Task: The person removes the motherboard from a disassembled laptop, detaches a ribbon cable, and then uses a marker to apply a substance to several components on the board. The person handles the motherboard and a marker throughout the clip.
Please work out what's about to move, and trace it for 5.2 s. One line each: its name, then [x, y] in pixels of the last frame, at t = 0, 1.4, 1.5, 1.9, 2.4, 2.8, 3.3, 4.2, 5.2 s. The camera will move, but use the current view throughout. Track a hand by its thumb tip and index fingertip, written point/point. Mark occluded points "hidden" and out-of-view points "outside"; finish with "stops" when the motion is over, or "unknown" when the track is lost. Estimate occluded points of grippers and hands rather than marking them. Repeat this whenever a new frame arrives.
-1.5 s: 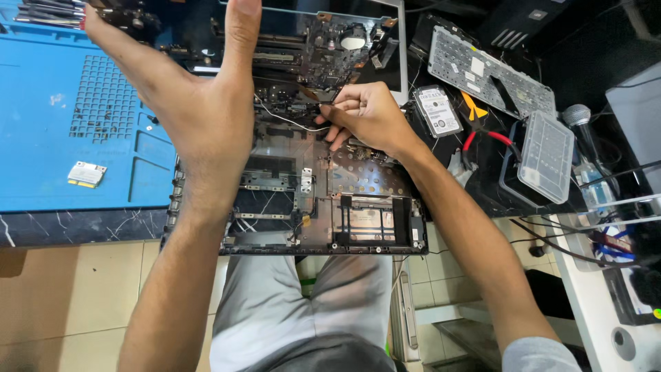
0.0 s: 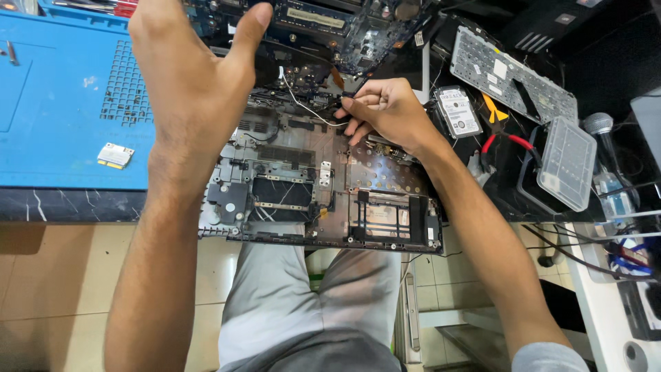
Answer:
blue laptop motherboard with fan: [289, 26] [292, 174] [290, 176] [284, 181] stops
left hand: [265, 2]/outside [255, 242]/[172, 153] [258, 249]/[182, 158] [264, 258]/[184, 168] [263, 262]/[191, 166] [258, 144]/[261, 121] [278, 129]/[268, 126] [278, 131]/[278, 100] [283, 117]/[279, 125]
right hand: [341, 101]/[347, 112] [344, 119]/[344, 109] [348, 122]/[342, 109] [353, 127]/[342, 110] [358, 107]/[344, 104] [353, 107]/[339, 104] [353, 109]/[340, 102] stops

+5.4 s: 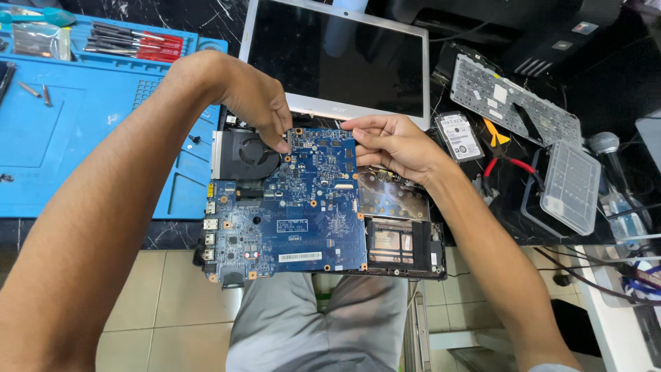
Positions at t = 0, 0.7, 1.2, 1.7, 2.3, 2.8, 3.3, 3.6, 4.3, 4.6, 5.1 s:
blue laptop motherboard with fan: [288, 205] [288, 206] [288, 206] [288, 206] [288, 205] [290, 208] [290, 200] [279, 178] [288, 103] [293, 81] [304, 67]
left hand: [287, 154]/[285, 155] [279, 124]/[286, 134] [282, 127]/[294, 128] [275, 117]/[290, 123] [274, 209]/[228, 155] [281, 290]/[214, 188] [276, 276]/[210, 168] [264, 240]/[194, 132] [264, 88]/[157, 67] [266, 61]/[161, 64] [247, 117]/[249, 107]
right hand: [353, 136]/[341, 128] [353, 136]/[340, 129] [353, 136]/[340, 129] [354, 138]/[340, 130] [352, 138]/[339, 130] [353, 139]/[339, 132] [354, 136]/[340, 129] [354, 132]/[339, 127] [340, 143]/[348, 146] [343, 131]/[340, 147] [344, 127]/[340, 150]

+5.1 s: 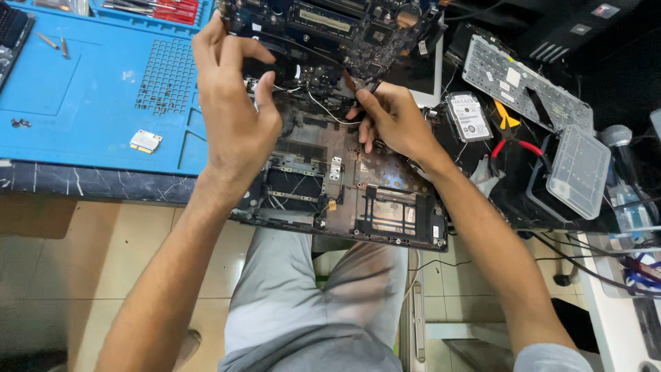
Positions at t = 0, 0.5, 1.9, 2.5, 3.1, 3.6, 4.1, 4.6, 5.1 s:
left hand: [264, 74]/[266, 61] [280, 89]/[279, 84] [279, 87]/[272, 71] [299, 74]/[282, 73] [300, 71]/[285, 77] [296, 67]/[288, 80] [293, 68]/[285, 81] [296, 70]/[286, 82] [301, 70]/[295, 75]
right hand: [358, 94]/[352, 119] [356, 91]/[353, 106] [358, 86]/[356, 99] [357, 87]/[357, 101] [356, 88]/[353, 101] [358, 88]/[356, 105] stops

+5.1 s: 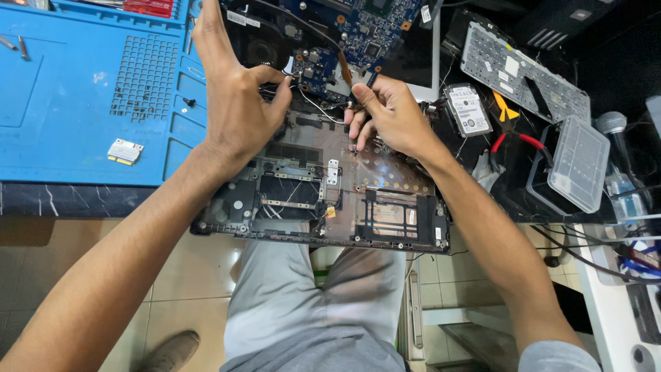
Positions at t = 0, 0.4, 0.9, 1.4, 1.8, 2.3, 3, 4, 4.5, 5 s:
blue laptop motherboard with fan: [320, 26] [322, 26] [323, 25] [322, 24] [321, 23] [321, 22] [318, 24] [305, 2] outside outside
left hand: [291, 65]/[284, 71] [288, 66]/[286, 72] [289, 65]/[285, 71] [285, 63]/[283, 73] [281, 66]/[284, 75] [281, 62]/[284, 77] [274, 62]/[261, 56] [268, 60]/[248, 38] [268, 58]/[243, 36] [275, 64]/[252, 37]
right hand: [354, 86]/[354, 105] [353, 86]/[353, 106] [353, 86]/[355, 107] [354, 87]/[354, 107] [354, 87]/[354, 106] [354, 85]/[355, 105] [355, 82]/[355, 100] [353, 82]/[355, 94] [354, 76]/[352, 94] [364, 76]/[358, 91]

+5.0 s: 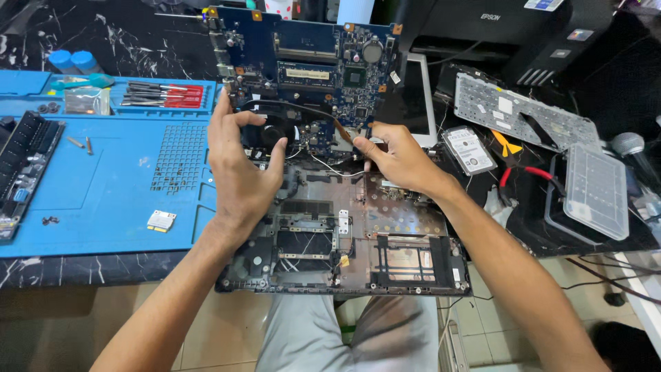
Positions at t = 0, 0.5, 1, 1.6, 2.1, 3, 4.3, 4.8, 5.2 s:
left hand: [281, 140]/[259, 123] [278, 141]/[258, 124] [279, 144]/[267, 128] [342, 168]/[341, 164] [336, 176]/[338, 165] [335, 178]/[337, 172] [334, 173]/[336, 169] stops

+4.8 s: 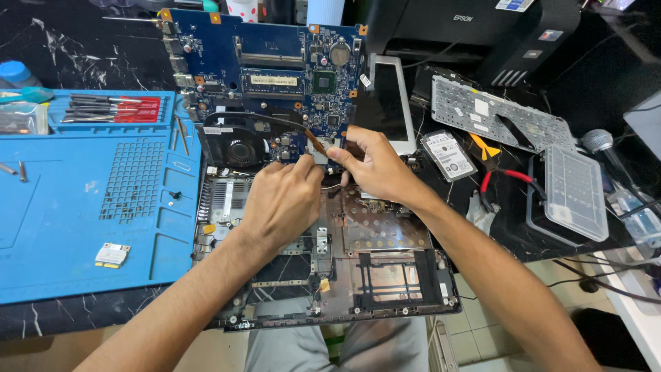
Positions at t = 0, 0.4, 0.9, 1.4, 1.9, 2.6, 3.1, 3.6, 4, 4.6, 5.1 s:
blue laptop motherboard with fan: [270, 89] [270, 89] [271, 89] [268, 87] [268, 86] [277, 78] [283, 73] [283, 75] [282, 74] [285, 77] [287, 78]
left hand: [313, 183]/[314, 180] [312, 183]/[313, 179] [306, 176]/[308, 171] [314, 181]/[312, 182] [248, 168]/[244, 166] [262, 172]/[258, 166] [235, 186]/[240, 170] [262, 163]/[259, 159] [260, 160]/[256, 159] [263, 151]/[261, 162] [262, 152]/[259, 164]
right hand: [325, 146]/[325, 156] [326, 146]/[328, 159] [326, 146]/[322, 154] [328, 145]/[323, 151] [329, 141]/[320, 144] [337, 142]/[333, 146] [336, 142]/[333, 146] [335, 142]/[331, 145] [335, 143]/[331, 147] [332, 146]/[350, 156] [332, 149]/[352, 157]

